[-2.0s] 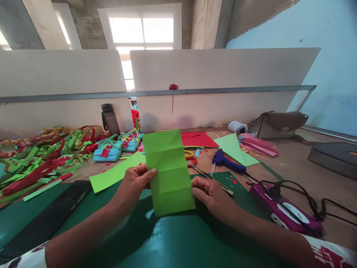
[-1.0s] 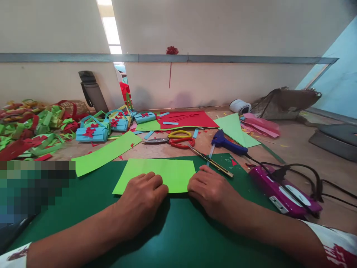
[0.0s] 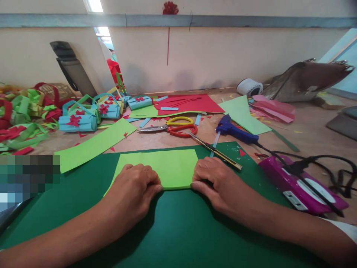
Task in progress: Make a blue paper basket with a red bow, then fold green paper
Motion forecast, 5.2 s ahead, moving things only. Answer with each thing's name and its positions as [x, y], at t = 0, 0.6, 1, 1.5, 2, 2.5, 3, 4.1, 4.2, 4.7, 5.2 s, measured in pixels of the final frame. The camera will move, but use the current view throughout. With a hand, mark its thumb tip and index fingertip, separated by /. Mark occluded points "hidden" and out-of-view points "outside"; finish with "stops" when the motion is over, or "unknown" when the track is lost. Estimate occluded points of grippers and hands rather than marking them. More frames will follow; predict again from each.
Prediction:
left hand: [159, 182]/[155, 194] [158, 181]/[153, 188] [157, 181]/[152, 191] [156, 181]/[150, 192] [157, 183]/[152, 191] [158, 183]/[152, 192] [153, 180]/[153, 185] [152, 185]/[170, 192] [151, 185]/[172, 192] [156, 186]/[183, 186] [156, 188]/[187, 184]
right hand: [191, 182]/[204, 191] [193, 177]/[203, 186] [194, 176]/[203, 186] [195, 177]/[202, 187] [201, 177]/[209, 189] [201, 178]/[209, 188] [203, 176]/[183, 179] [220, 193]/[192, 189] [226, 194]/[197, 189] [237, 195]/[211, 189] [209, 191]/[190, 187]

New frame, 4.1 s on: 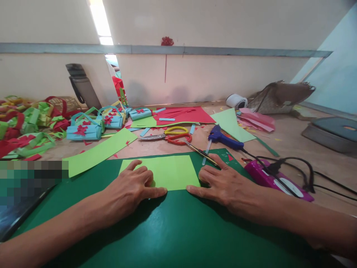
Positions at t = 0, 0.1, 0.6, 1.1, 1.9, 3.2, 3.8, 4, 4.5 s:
creased lime green paper: [158, 173] [159, 173] [158, 173] [157, 172] [158, 173] [175, 175] stops
left hand: [151, 186]/[167, 193] [151, 187]/[169, 193] [155, 187]/[179, 187] [155, 189]/[182, 185] [142, 194]/[154, 195] [140, 189]/[134, 199] [137, 190]/[128, 200] [137, 190]/[128, 199] [138, 190]/[151, 172]
right hand: [210, 192]/[187, 189] [216, 193]/[191, 189] [225, 193]/[203, 189] [201, 190]/[185, 188] [203, 188]/[189, 186] [172, 185]/[178, 192] [172, 185]/[179, 194] [172, 185]/[179, 193] [175, 187]/[177, 191]

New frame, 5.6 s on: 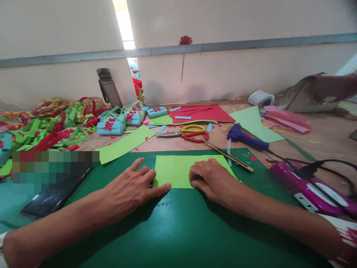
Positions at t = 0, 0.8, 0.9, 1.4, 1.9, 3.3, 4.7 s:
creased lime green paper: [193, 171] [193, 172] [191, 171] [191, 172] [190, 171] [189, 170] [178, 170]
left hand: [151, 188]/[171, 187] [185, 208]/[185, 196] [187, 206]/[187, 196] [191, 211]/[192, 195] [158, 202]/[165, 193] [176, 190]/[173, 195] [174, 201]/[179, 188]
right hand: [197, 181]/[197, 188] [199, 180]/[197, 187] [203, 180]/[202, 186] [205, 181]/[210, 189] [206, 182]/[210, 189] [208, 178]/[208, 191] [252, 191]/[226, 188]

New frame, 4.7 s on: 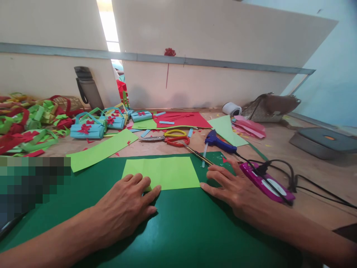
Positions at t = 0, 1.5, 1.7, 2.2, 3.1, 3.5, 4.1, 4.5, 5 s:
left hand: [154, 205]/[159, 191] [170, 217]/[169, 204] [170, 219]/[169, 205] [170, 220]/[171, 203] [175, 236]/[172, 199] [176, 236]/[171, 199] [174, 241]/[171, 200] [176, 241]/[174, 203] [175, 243]/[174, 208]
right hand: [223, 189]/[202, 187] [181, 193]/[180, 203] [179, 195]/[182, 205] [175, 183]/[185, 192] [173, 180]/[180, 188] [173, 180]/[180, 188] [175, 176]/[181, 183] [181, 183]/[175, 188] [196, 192]/[186, 190]

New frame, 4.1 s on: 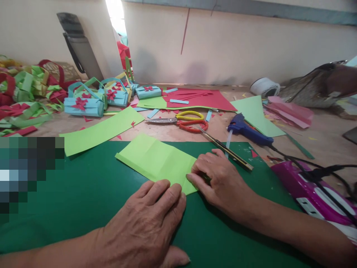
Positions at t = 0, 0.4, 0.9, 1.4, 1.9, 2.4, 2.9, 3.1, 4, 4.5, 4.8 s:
left hand: [190, 258]/[186, 202] [195, 266]/[190, 208] [193, 267]/[190, 214] outside/[188, 214] [187, 257]/[185, 213] [185, 251]/[186, 212] [181, 245]/[184, 212] [182, 247]/[184, 213] [171, 190]/[170, 189] [165, 176]/[164, 181] [165, 176]/[164, 181]
right hand: [190, 172]/[198, 181] [202, 186]/[191, 189] [221, 198]/[205, 191] [206, 189]/[208, 198] [186, 200]/[197, 200] [200, 195]/[212, 196] [219, 185]/[231, 188] [194, 187]/[202, 188] [193, 185]/[194, 193] [189, 202]/[190, 201] [190, 205]/[189, 199]

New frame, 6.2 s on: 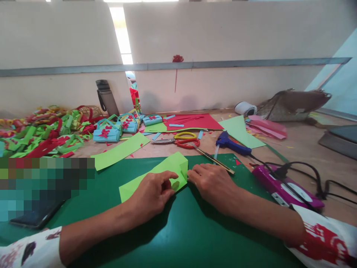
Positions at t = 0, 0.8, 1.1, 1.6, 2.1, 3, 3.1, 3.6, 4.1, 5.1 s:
creased lime green paper: [157, 179] [172, 178] [171, 177] [172, 172] [171, 173] [172, 174] [173, 173] [174, 170] stops
left hand: [172, 190]/[180, 180] [179, 170]/[184, 165] [164, 183]/[169, 184] [173, 200]/[176, 195] [174, 204]/[179, 202] [178, 204]/[179, 214] [178, 202]/[178, 213] [175, 189]/[173, 200] [173, 184]/[171, 195] [172, 186]/[169, 195]
right hand: [194, 176]/[193, 181] [188, 195]/[184, 191] [184, 189]/[186, 191] [190, 183]/[192, 188] [191, 196]/[187, 199] [189, 200]/[187, 207] [189, 202]/[187, 208] [189, 196]/[186, 199] [190, 194]/[188, 197] [189, 199]/[182, 197]

